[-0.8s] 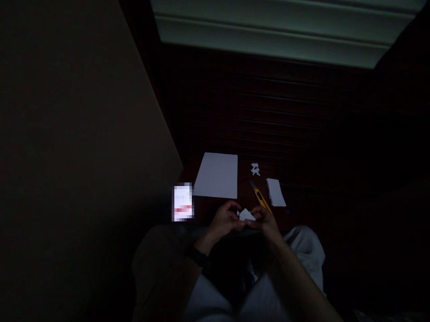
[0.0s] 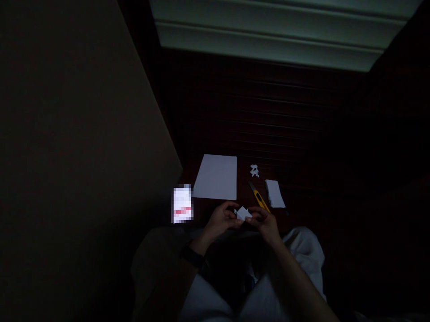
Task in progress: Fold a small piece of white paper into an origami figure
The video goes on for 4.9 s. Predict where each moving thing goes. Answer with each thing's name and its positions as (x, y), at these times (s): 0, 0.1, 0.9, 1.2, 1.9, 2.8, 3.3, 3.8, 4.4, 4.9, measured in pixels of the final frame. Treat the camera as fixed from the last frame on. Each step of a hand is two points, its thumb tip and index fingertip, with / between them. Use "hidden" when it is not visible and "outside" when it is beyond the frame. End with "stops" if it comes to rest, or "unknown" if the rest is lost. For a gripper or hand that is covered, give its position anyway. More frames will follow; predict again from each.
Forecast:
small white folded paper figure: (243, 214) (243, 215) (240, 219) (241, 219) (241, 216) (239, 219) (239, 219) (241, 221) (245, 224) (245, 224)
left hand: (242, 222)/(239, 209) (243, 224)/(240, 208) (241, 226)/(240, 216) (241, 228)/(239, 209) (237, 214)/(235, 208) (237, 217)/(233, 207) (238, 216)/(237, 210) (239, 218)/(240, 211) (246, 225)/(248, 212) (247, 227)/(248, 215)
right hand: (249, 218)/(250, 210) (249, 218)/(251, 209) (251, 223)/(252, 213) (247, 223)/(252, 213) (243, 223)/(245, 212) (247, 217)/(246, 225) (246, 217)/(247, 225) (250, 224)/(248, 217) (250, 228)/(247, 225) (253, 226)/(251, 225)

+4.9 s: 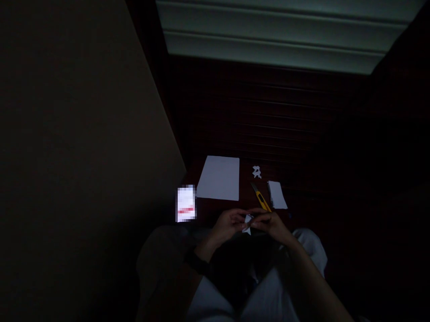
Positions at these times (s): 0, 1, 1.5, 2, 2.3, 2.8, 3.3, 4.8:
small white folded paper figure: (247, 224) (245, 214) (246, 214) (247, 218) (247, 219) (246, 221) (245, 222) (247, 215)
left hand: (249, 226)/(250, 215) (248, 223)/(243, 215) (249, 224)/(244, 205) (248, 221)/(247, 211) (249, 221)/(247, 211) (249, 220)/(247, 213) (248, 219)/(246, 214) (249, 213)/(246, 207)
right hand: (255, 226)/(252, 225) (254, 214)/(253, 213) (253, 213)/(255, 205) (253, 216)/(253, 208) (253, 215)/(252, 210) (253, 214)/(251, 211) (251, 216)/(250, 212) (250, 222)/(252, 206)

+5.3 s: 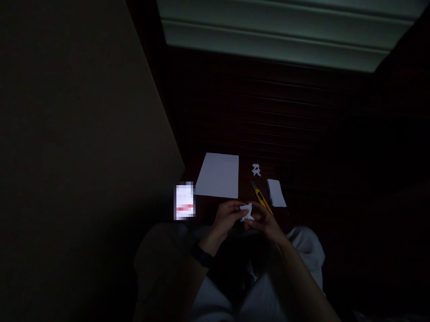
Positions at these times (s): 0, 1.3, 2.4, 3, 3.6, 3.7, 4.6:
small white folded paper figure: (247, 212) (248, 210) (250, 218) (249, 221) (249, 220) (249, 220) (255, 214)
left hand: (249, 212)/(246, 205) (251, 211)/(247, 204) (254, 220)/(250, 206) (249, 221)/(248, 209) (251, 221)/(248, 209) (251, 222)/(249, 209) (253, 225)/(249, 210)
right hand: (250, 221)/(250, 204) (256, 217)/(255, 201) (255, 213)/(258, 204) (254, 216)/(257, 205) stops

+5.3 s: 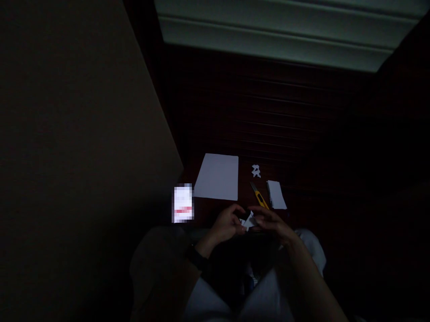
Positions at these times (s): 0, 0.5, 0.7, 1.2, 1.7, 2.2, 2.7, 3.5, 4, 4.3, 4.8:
left hand: (247, 231)/(245, 214) (247, 230)/(245, 220) (247, 224)/(244, 219) (247, 220)/(244, 217) (246, 215)/(244, 214) (244, 216)/(242, 214) (245, 218)/(243, 212) (239, 218)/(236, 209) (238, 215)/(239, 211) (241, 218)/(241, 209) (244, 222)/(245, 217)
right hand: (259, 223)/(253, 209) (254, 222)/(250, 214) (254, 222)/(250, 216) (253, 222)/(251, 216) (251, 220)/(251, 217) (249, 223)/(250, 213) (249, 226)/(250, 213) (253, 220)/(250, 212) (251, 225)/(249, 224) stops

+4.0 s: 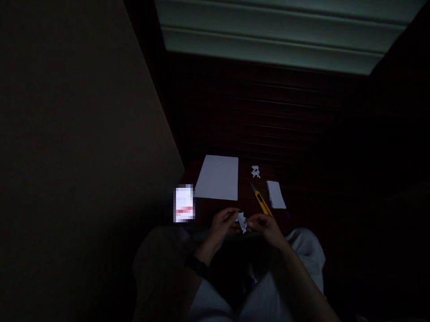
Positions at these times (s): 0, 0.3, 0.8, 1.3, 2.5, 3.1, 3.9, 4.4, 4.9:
left hand: (237, 214)/(239, 210) (241, 217)/(240, 209) (244, 221)/(245, 216) (243, 221)/(243, 215) (242, 221)/(241, 217) (239, 216)/(238, 215) stops
right hand: (250, 223)/(249, 223) (250, 223)/(248, 222) (250, 222)/(249, 222) (250, 222)/(248, 217) (249, 223)/(242, 215) (249, 221)/(242, 215) (250, 224)/(241, 211) (247, 219)/(241, 214) (242, 216)/(242, 216)

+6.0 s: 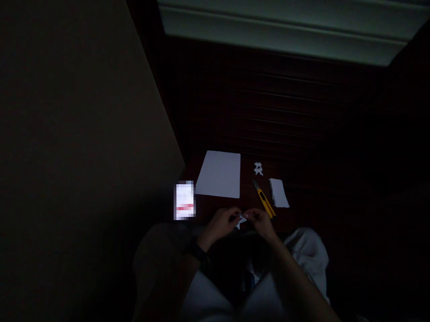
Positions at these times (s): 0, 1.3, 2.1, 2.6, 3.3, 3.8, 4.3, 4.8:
small white folded paper figure: (240, 220) (239, 221) (239, 222) (238, 223) (237, 222) (238, 210) (235, 215) (240, 223)
left hand: (240, 217)/(245, 215) (243, 217)/(242, 215) (242, 221)/(243, 214) (243, 221)/(242, 216) (242, 220)/(241, 213) (234, 212)/(237, 209) (235, 210)/(237, 212) (240, 216)/(243, 210)
right hand: (246, 215)/(244, 215) (245, 216)/(244, 216) (245, 218)/(243, 217) (245, 219)/(243, 217) (244, 218)/(243, 216) (245, 211)/(246, 204) (247, 217)/(243, 215) (246, 222)/(242, 218)

